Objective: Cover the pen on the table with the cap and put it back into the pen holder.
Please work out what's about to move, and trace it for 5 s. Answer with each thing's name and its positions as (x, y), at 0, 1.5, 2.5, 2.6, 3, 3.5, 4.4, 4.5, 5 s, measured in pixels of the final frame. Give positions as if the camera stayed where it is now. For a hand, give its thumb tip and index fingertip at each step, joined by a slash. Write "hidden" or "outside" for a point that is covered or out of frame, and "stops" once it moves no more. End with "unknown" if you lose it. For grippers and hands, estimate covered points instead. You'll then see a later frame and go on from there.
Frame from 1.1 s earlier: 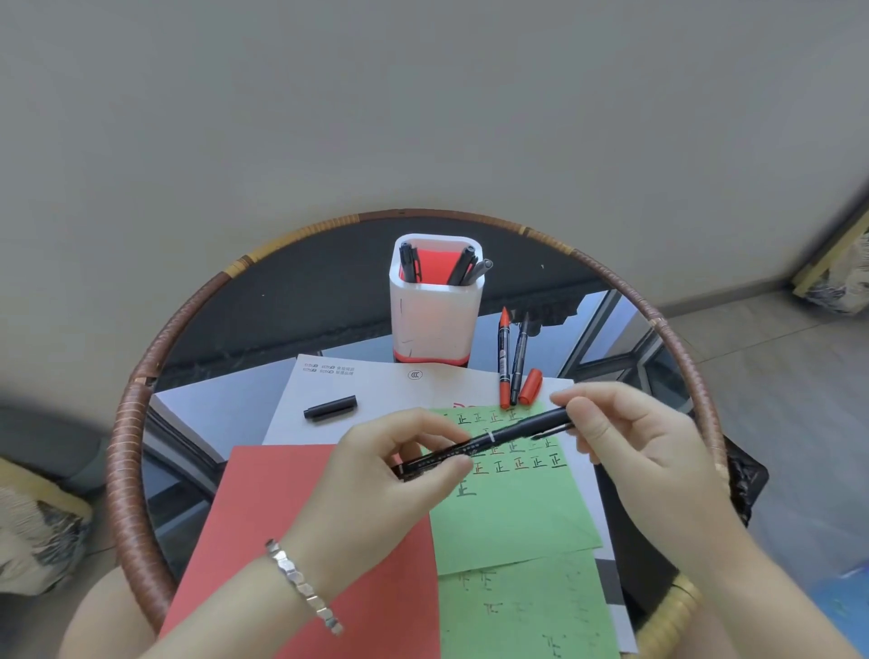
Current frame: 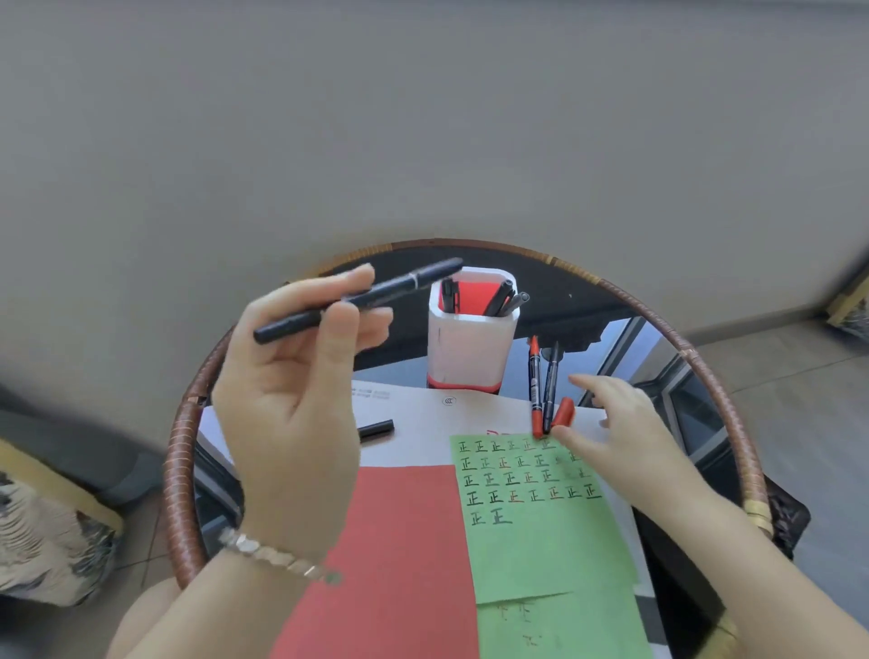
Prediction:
black marker: (360, 299) (500, 300) (500, 300) (500, 300) (500, 300) (500, 300) hidden hidden hidden
red marker with black label: (535, 387) (562, 381) (517, 452) (519, 452) (537, 463) (556, 465) (504, 310) (500, 297) (500, 297)
red marker cap: (562, 414) (681, 449) (625, 431) (626, 432) (607, 453) (622, 448) (512, 301) (504, 290) (504, 290)
slim black pen: (551, 387) hidden hidden hidden hidden hidden hidden hidden (681, 458)
left hand: (352, 290)/(359, 277) (538, 399)/(546, 412) (492, 466)/(509, 455) (491, 466)/(509, 453) (526, 476)/(530, 453) (521, 474)/(540, 504) (458, 312)/(453, 273) (458, 310)/(453, 271) (428, 348)/(422, 316)
right hand: (549, 423)/(560, 369) (665, 459)/(643, 425) (644, 414)/(610, 412) (645, 416)/(610, 414) (615, 450)/(584, 446) (638, 447)/(593, 438) (499, 272)/(500, 274) (553, 285)/(541, 282) (671, 432)/(679, 419)

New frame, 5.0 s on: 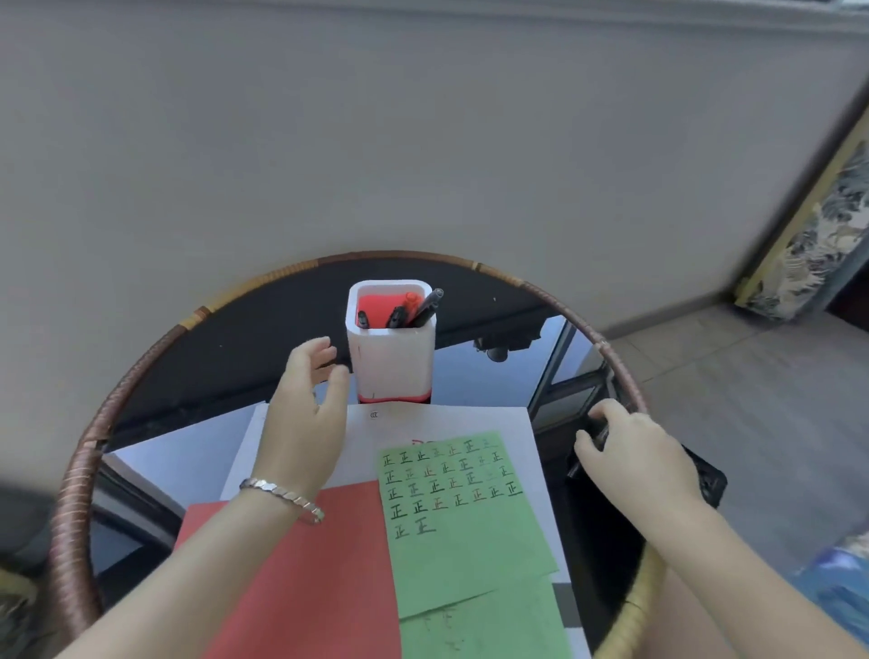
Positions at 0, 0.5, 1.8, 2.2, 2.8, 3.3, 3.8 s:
slim black pen: (592, 446) (510, 415) (469, 484) (474, 492) (461, 471) (476, 399) (382, 264)
black pen cap: hidden (291, 449) (347, 478) (384, 497) (421, 468) (447, 355) (381, 228)
left hand: (341, 365)/(335, 333) (313, 434)/(321, 435) (375, 472)/(381, 464) (416, 493)/(425, 486) (430, 455)/(442, 444) (354, 317)/(359, 294) (378, 326)/(371, 300)
right hand: (583, 422)/(591, 409) (515, 449)/(502, 425) (468, 494)/(456, 480) (459, 497)/(445, 486) (464, 508)/(454, 478) (459, 393)/(437, 384) (377, 270)/(360, 191)

